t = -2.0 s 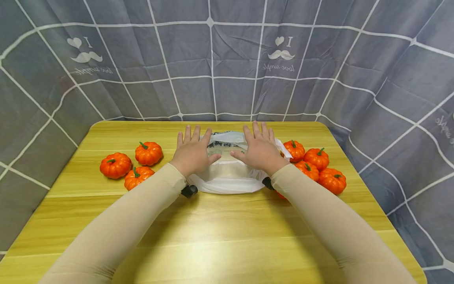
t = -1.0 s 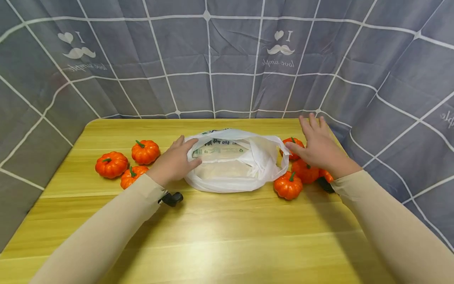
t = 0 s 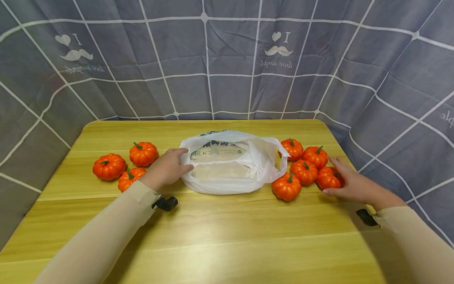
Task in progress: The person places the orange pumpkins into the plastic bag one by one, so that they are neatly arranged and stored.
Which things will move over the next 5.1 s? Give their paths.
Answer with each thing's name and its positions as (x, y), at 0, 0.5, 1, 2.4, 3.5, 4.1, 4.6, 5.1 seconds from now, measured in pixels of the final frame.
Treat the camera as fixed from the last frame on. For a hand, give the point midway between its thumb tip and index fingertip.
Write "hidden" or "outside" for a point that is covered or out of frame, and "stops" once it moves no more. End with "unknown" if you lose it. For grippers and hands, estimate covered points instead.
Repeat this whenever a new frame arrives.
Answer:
small orange pumpkin: (329, 179) (330, 181) (332, 180) (217, 148) (201, 154) stops
right hand: (324, 173) (324, 180) (326, 180) (215, 148) (200, 153) stops

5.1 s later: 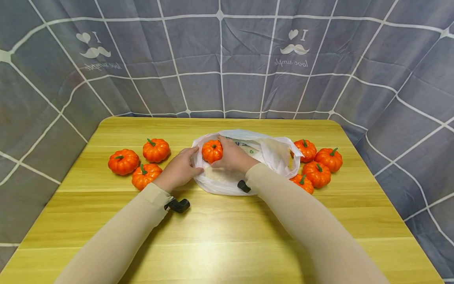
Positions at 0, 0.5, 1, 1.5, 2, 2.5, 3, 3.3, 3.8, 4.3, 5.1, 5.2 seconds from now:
small orange pumpkin: (329, 159) (329, 159) (329, 159) (329, 159) (329, 157) (332, 158) (332, 158) (336, 152) (330, 124) (282, 126) (239, 152) (239, 152)
right hand: (212, 150) (234, 141) (322, 129) (327, 150) (328, 156) (328, 157) (327, 157) (332, 151) (324, 124) (278, 126) (234, 151) (234, 151)

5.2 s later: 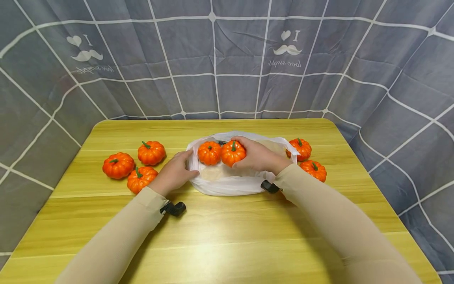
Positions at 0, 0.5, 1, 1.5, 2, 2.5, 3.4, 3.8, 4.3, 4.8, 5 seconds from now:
right hand: (229, 152) (230, 151) (230, 151) (230, 151) (229, 151) (229, 151) (237, 149) (282, 128) (310, 157) (307, 171) (307, 172)

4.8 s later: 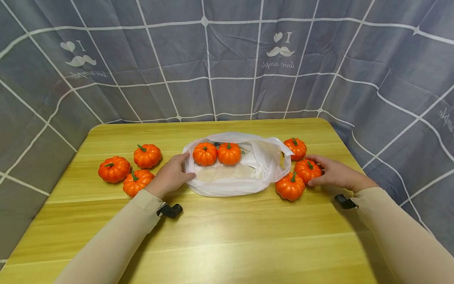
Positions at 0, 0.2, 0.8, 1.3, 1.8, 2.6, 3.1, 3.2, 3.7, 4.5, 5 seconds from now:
small orange pumpkin: (308, 171) (308, 171) (308, 171) (308, 172) (308, 172) (303, 141) (250, 153) (248, 154) (252, 149) stops
right hand: (302, 170) (302, 171) (303, 172) (303, 172) (303, 172) (299, 142) (248, 153) (245, 153) (250, 148) stops

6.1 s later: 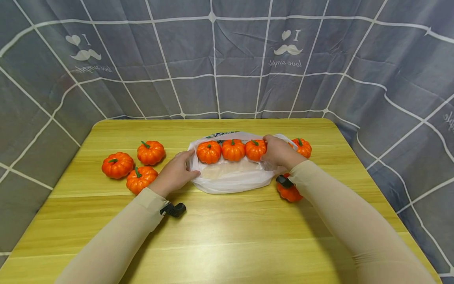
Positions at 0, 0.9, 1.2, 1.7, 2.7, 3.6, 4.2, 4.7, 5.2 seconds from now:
small orange pumpkin: (289, 189) (289, 189) (289, 189) (289, 189) (294, 186) (293, 186) (279, 176) (249, 160) (232, 155)
right hand: (260, 149) (268, 144) (281, 157) (292, 176) (291, 186) (290, 186) (278, 176) (248, 160) (229, 154)

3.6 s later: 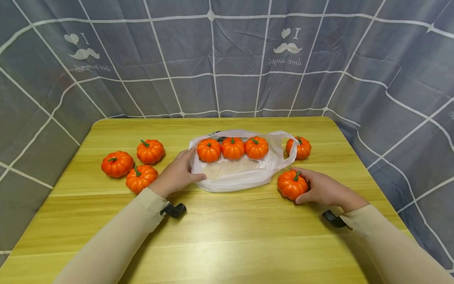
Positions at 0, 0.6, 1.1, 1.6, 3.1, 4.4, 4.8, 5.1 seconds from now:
small orange pumpkin: (292, 185) (278, 175) (249, 158) (231, 154) (215, 169) stops
right hand: (289, 185) (278, 174) (247, 159) (229, 153) (215, 168) (217, 165) (239, 141) (278, 119)

